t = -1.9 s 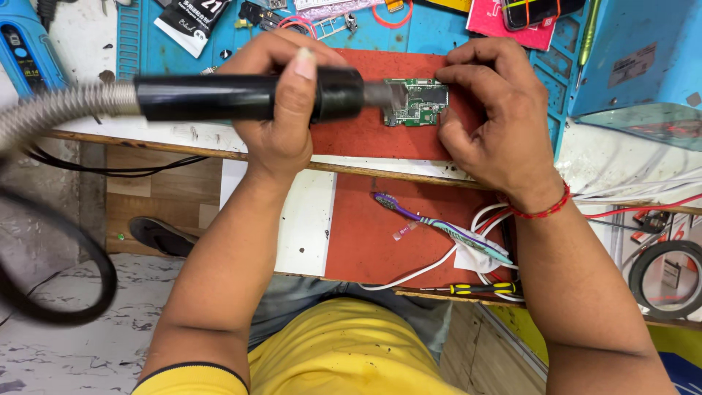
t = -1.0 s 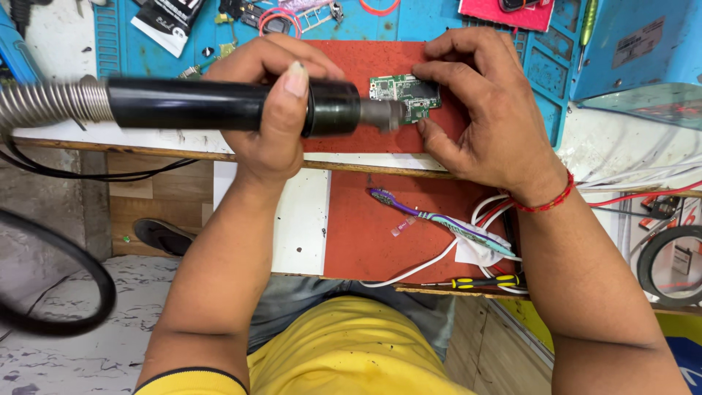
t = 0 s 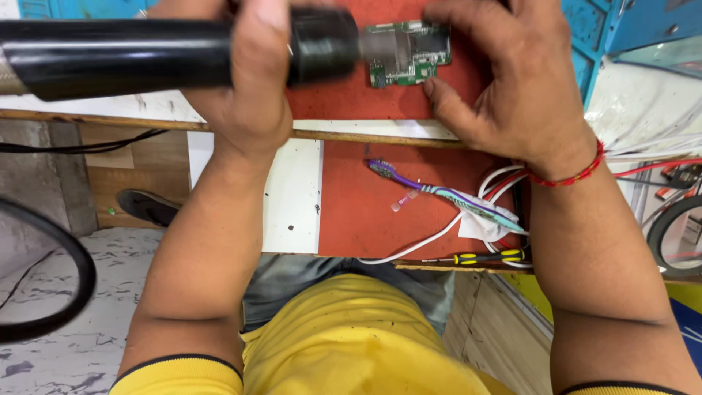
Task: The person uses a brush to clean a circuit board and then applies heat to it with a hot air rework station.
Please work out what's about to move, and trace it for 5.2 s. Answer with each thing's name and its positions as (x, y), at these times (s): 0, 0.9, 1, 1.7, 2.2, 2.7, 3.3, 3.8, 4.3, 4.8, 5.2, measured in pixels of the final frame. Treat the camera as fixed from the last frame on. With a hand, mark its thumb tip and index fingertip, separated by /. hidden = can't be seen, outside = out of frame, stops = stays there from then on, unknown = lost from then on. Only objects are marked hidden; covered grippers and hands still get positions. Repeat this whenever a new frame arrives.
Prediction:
black hot air gun with hose: (184, 57) (189, 58) (179, 58) (172, 55) (194, 58) (192, 47) (186, 50) (190, 51) (183, 43) (164, 45) (162, 52)
left hand: (263, 11)/(262, 19) (264, 18)/(273, 34) (261, 8)/(256, 17) (257, 18)/outside (280, 12)/(286, 23) outside/(284, 5) outside/(282, 15) outside/(288, 10) outside/(282, 9) (250, 14)/(241, 12) (246, 32)/(227, 18)
right hand: (446, 89)/(447, 29) (464, 72)/(452, 29) (461, 73)/(450, 28) (462, 70)/(447, 29) (450, 65)/(447, 18) (450, 59)/(450, 13) (429, 88)/(428, 10) (448, 70)/outside (441, 82)/(440, 5) (462, 71)/(463, 28) (447, 73)/(455, 35)

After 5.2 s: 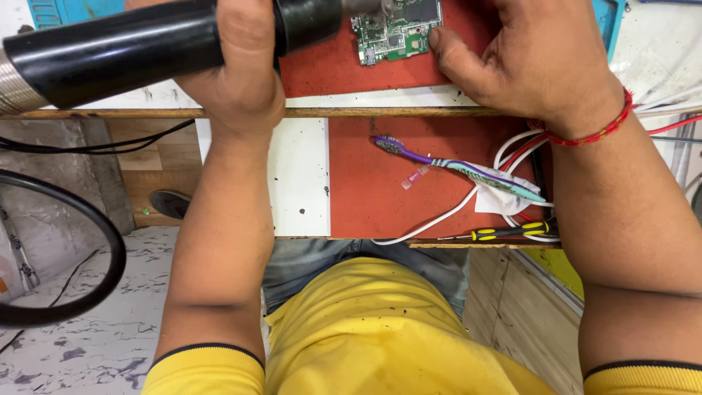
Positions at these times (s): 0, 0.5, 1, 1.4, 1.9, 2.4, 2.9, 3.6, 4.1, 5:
black hot air gun with hose: (178, 42) (181, 42) (183, 39) (204, 34) (211, 40) (200, 35) (194, 27) (194, 37) (201, 33) (189, 28)
left hand: (251, 16)/(233, 4) (244, 18)/outside outside outside outside outside outside outside outside outside
right hand: (450, 40)/(456, 0) (460, 48)/(466, 12) (462, 39)/outside (447, 32)/outside (447, 34)/outside (447, 35)/outside (432, 44)/outside (438, 50)/outside (433, 40)/outside (441, 42)/outside

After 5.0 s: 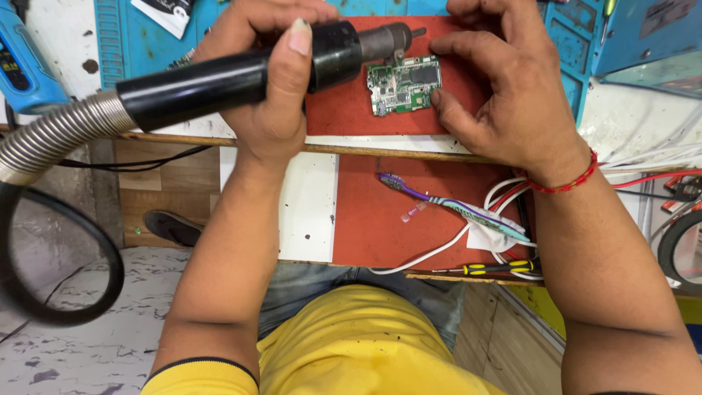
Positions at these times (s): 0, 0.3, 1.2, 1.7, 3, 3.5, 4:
black hot air gun with hose: (239, 80) (254, 89) (237, 85) (238, 81) (226, 85) stops
left hand: (303, 38)/(311, 39) (317, 42)/(323, 41) (299, 41)/(310, 50) (302, 42)/(314, 50) (292, 67)/(292, 70) (285, 54)/(269, 48) (285, 43)/(296, 47)
right hand: (445, 97)/(447, 53) (444, 96)/(445, 53) (446, 94)/(443, 47) (447, 99)/(444, 49) (452, 102)/(451, 69) (461, 103)/(452, 72) (446, 99)/(447, 62)

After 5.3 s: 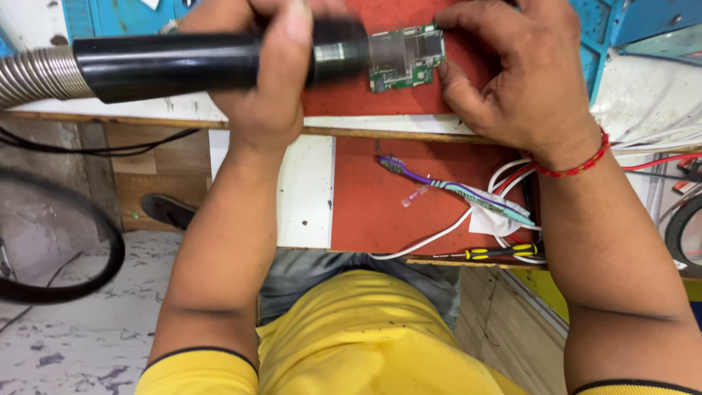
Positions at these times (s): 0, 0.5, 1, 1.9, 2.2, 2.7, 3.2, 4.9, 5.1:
black hot air gun with hose: (219, 61) (212, 46) (206, 47) (220, 53) (230, 49) (232, 58) (240, 71) (205, 65) (212, 60)
left hand: (295, 22)/(295, 29) outside/(295, 5) outside/(289, 7) (291, 5)/(299, 13) outside/(306, 6) (295, 5)/(302, 13) (307, 18)/(309, 24) (270, 27)/(243, 21) (271, 16)/(250, 17)
right hand: (453, 71)/(454, 29) (447, 61)/(448, 20) (450, 65)/(448, 28) (453, 59)/(453, 20) (450, 66)/(451, 24) (455, 58)/(452, 15) (455, 64)/(449, 22) (457, 71)/(448, 42) (461, 74)/(444, 36)

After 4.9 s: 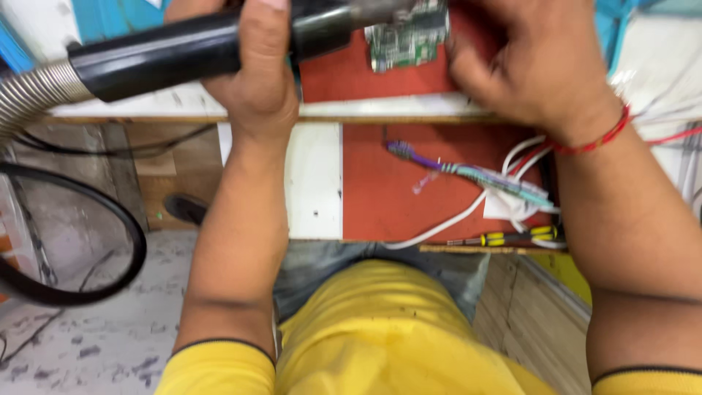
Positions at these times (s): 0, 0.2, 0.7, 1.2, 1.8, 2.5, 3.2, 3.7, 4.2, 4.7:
black hot air gun with hose: (212, 46) (217, 40) (229, 32) (224, 24) (234, 29) (232, 20) (226, 29) (240, 47) (223, 44) (231, 45)
left hand: (274, 4)/outside outside outside outside outside outside outside outside outside outside
right hand: (470, 41)/(460, 10) (474, 44)/(455, 3) (464, 34)/outside (462, 39)/outside (461, 36)/outside (460, 35)/outside (461, 37)/outside (458, 39)/outside (459, 36)/outside (462, 37)/outside

